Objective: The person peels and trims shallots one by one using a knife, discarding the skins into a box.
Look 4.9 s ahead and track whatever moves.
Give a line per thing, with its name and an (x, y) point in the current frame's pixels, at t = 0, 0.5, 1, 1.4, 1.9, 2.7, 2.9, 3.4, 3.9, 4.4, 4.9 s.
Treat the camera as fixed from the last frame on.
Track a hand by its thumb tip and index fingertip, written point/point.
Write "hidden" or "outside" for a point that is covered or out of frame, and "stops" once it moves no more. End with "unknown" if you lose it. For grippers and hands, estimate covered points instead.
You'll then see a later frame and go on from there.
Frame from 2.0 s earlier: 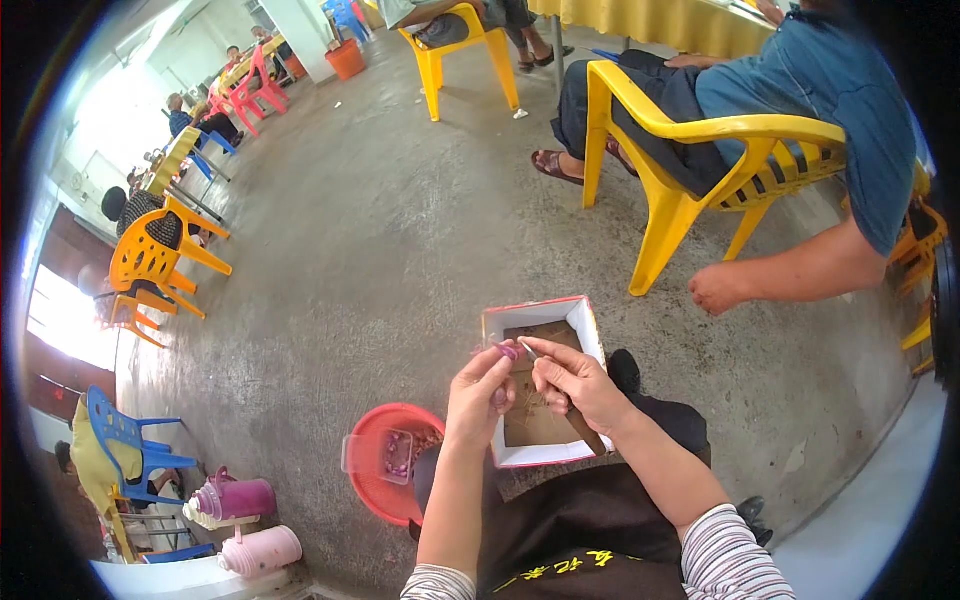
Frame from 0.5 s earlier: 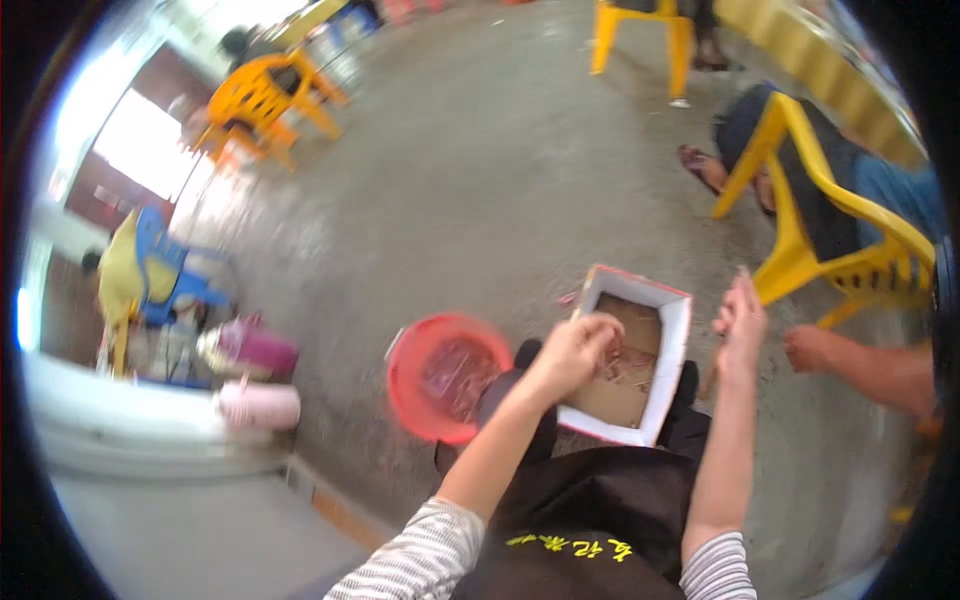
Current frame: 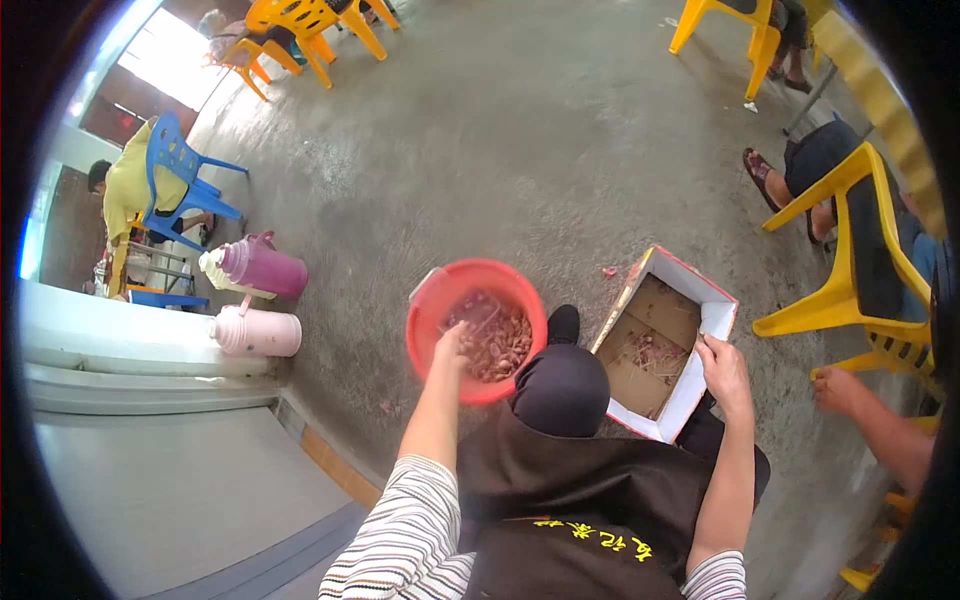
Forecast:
small knife with brown wooden handle: (702, 343) (722, 336) (780, 359) (751, 395) (757, 344) (756, 343) (751, 346) (754, 345) (752, 344) (771, 389) (770, 350)
small purple shallot: hidden (569, 285) (727, 333) (754, 325) (745, 310) (749, 317) (750, 320) (748, 318) (749, 326) (756, 324) (748, 327)
left hand: (465, 319)/(466, 321) (563, 256)/(581, 261) (740, 295)/(751, 316) (750, 323)/(750, 309) (742, 312)/(743, 296) (746, 315)/(749, 311) (745, 318)/(750, 316) (746, 321)/(744, 317) (747, 329)/(745, 324) (755, 324)/(757, 316) (746, 316)/(748, 326)
right hand: (700, 346)/(705, 338) (722, 342)/(730, 328) (762, 341)/(757, 334) (762, 338)/(757, 335) (754, 356)/(765, 319) (756, 355)/(756, 321) (752, 358)/(755, 321) (751, 359)/(758, 322) (751, 356)/(755, 325) (780, 359)/(771, 332) (765, 359)/(774, 329)

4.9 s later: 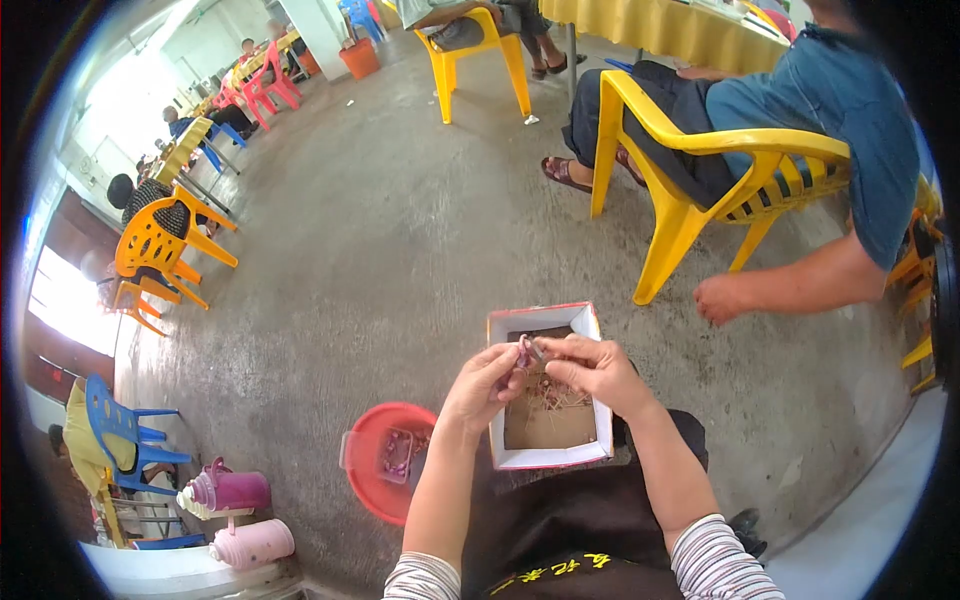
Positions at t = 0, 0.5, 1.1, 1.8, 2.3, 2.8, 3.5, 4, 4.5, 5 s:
small knife with brown wooden handle: (549, 357) (590, 359) (552, 371) (561, 348) (546, 370) (538, 362) (551, 353) (547, 369) (549, 353) (542, 368)
left hand: (512, 347)/(525, 350) (519, 347)/(531, 342) (513, 341)/(523, 346) (514, 344)/(526, 344) (511, 342)/(525, 341) (508, 343)/(520, 343) (512, 344)/(520, 339) (513, 342)/(526, 336) (512, 343)/(521, 328) (511, 342)/(517, 329)
right hand: (551, 367)/(540, 339) (576, 368)/(569, 334) (546, 385)/(534, 347) (555, 361)/(550, 331) (541, 385)/(530, 346) (539, 373)/(531, 346) (554, 370)/(548, 333) (542, 385)/(532, 348) (547, 369)/(540, 339) (537, 379)/(528, 346)

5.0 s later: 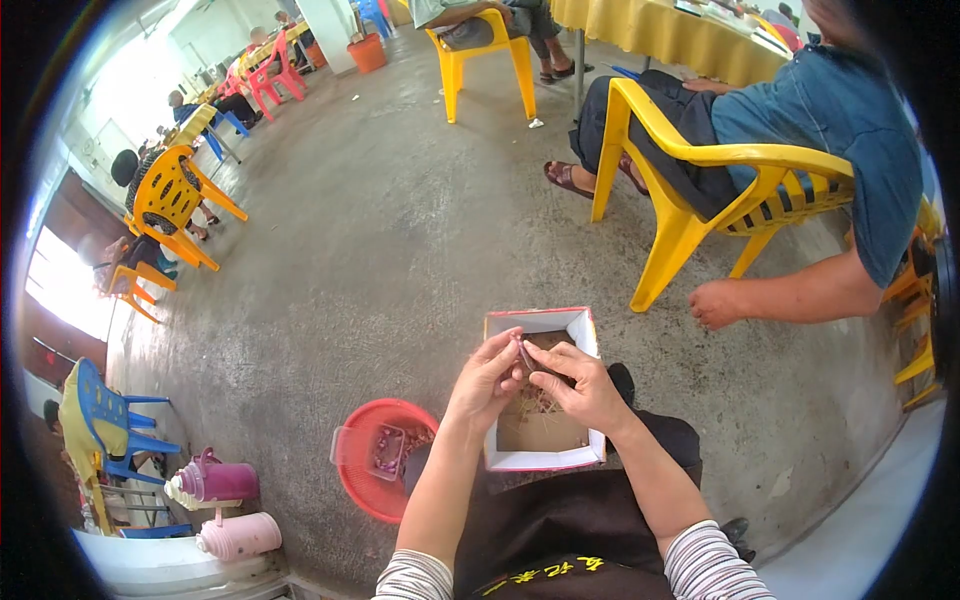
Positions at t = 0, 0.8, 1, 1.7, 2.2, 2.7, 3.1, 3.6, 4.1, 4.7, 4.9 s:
small knife with brown wooden handle: (543, 369) (550, 353) (547, 357) (565, 386) (555, 358) (575, 367) (553, 356) (541, 347) (555, 337) (540, 353) (540, 354)
right hand: (537, 379)/(530, 347) (553, 364)/(547, 338) (549, 372)/(542, 338) (550, 366)/(534, 347) (554, 357)/(541, 336) (564, 349)/(553, 329) (547, 365)/(540, 335) (544, 361)/(536, 334) (557, 344)/(548, 324) (542, 364)/(535, 332) (540, 363)/(532, 332)

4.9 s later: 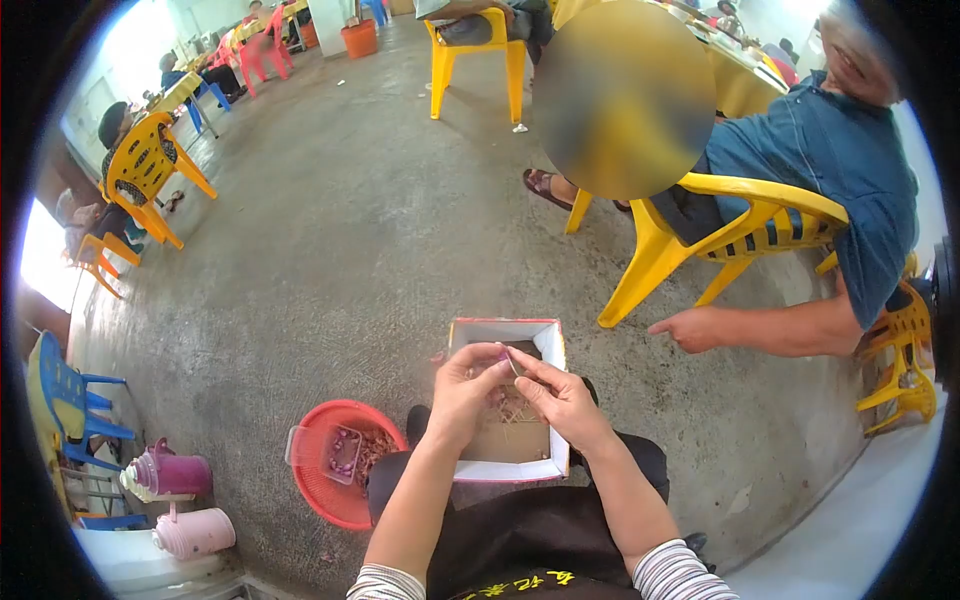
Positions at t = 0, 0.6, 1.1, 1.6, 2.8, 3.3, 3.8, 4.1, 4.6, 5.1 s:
small knife with brown wooden handle: (519, 374) (535, 403) (508, 366) (527, 363) (536, 351) (511, 393) (517, 387) (527, 389) (536, 402) (505, 384)
small purple shallot: (502, 355) (500, 351) (502, 361) (518, 356) (368, 373) hidden hidden hidden hidden hidden
small purple shallot: hidden hidden hidden hidden hidden hidden (348, 434) (455, 375) (501, 376) (493, 368)
left hand: (508, 361)/(504, 349) (500, 359)/(497, 346) (505, 367)/(501, 354) (507, 362)/(511, 347) (355, 373)/(360, 352) (336, 470)/(342, 468) (342, 434)/(339, 418) (442, 377)/(450, 365) (486, 379)/(492, 362) (484, 365)/(497, 355)
right hand: (519, 384)/(511, 350) (520, 378)/(510, 349) (519, 378)/(507, 354) (536, 369)/(527, 343) (535, 363)/(538, 344) (512, 401)/(516, 383) (519, 399)/(522, 377) (523, 404)/(517, 367) (528, 389)/(515, 359) (509, 396)/(505, 358)

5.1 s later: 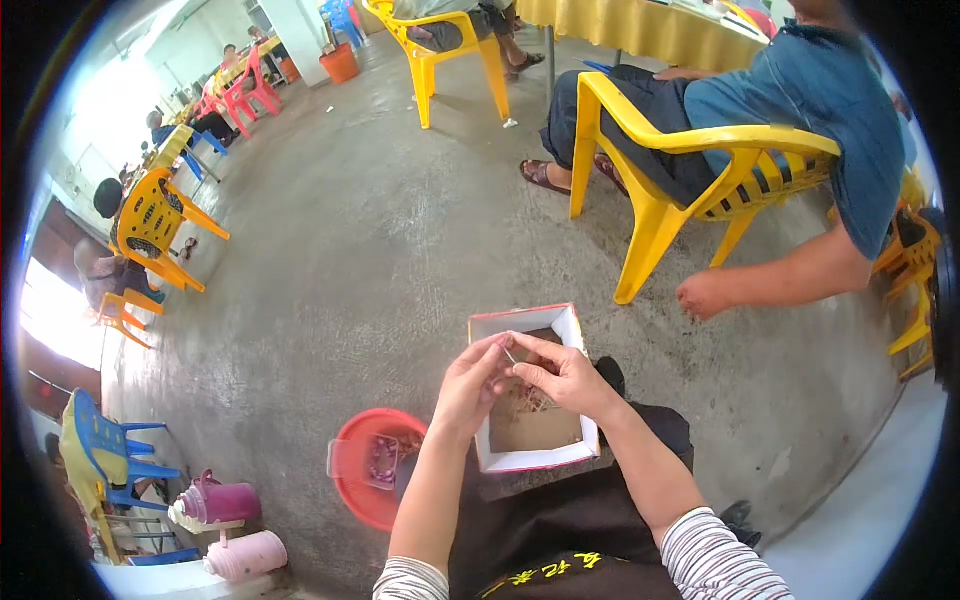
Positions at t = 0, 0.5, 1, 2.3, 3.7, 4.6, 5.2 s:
small knife with brown wooden handle: (516, 361) (520, 361) (539, 386) (535, 344) (527, 369) (514, 369) (524, 355)
left hand: (494, 346)/(506, 336) (496, 350)/(507, 338) (500, 355)/(503, 338) (492, 350)/(502, 340) (490, 340)/(507, 336) (486, 342)/(504, 336) (507, 361)/(511, 347)
right hand: (520, 371)/(514, 337) (525, 372)/(511, 342) (521, 365)/(510, 345) (540, 359)/(535, 337) (521, 384)/(511, 349) (520, 372)/(505, 351) (529, 362)/(519, 341)

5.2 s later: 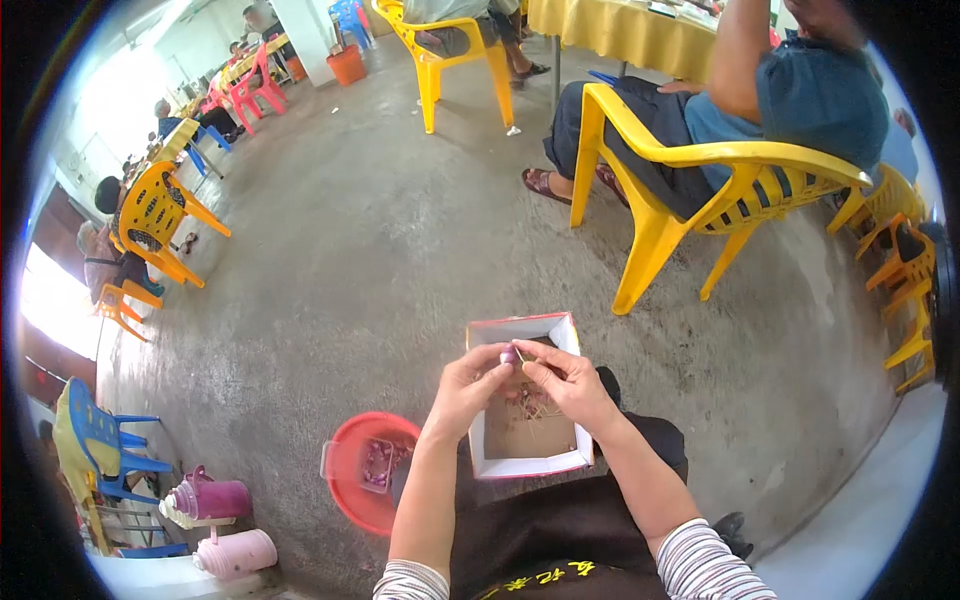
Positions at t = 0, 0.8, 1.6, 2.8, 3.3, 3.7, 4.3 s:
small knife with brown wooden handle: (525, 361) (516, 366) (531, 375) (520, 370) (558, 404) (518, 370) (514, 371)
left hand: (508, 367)/(512, 353) (501, 359)/(492, 351) (499, 365)/(504, 354) stops

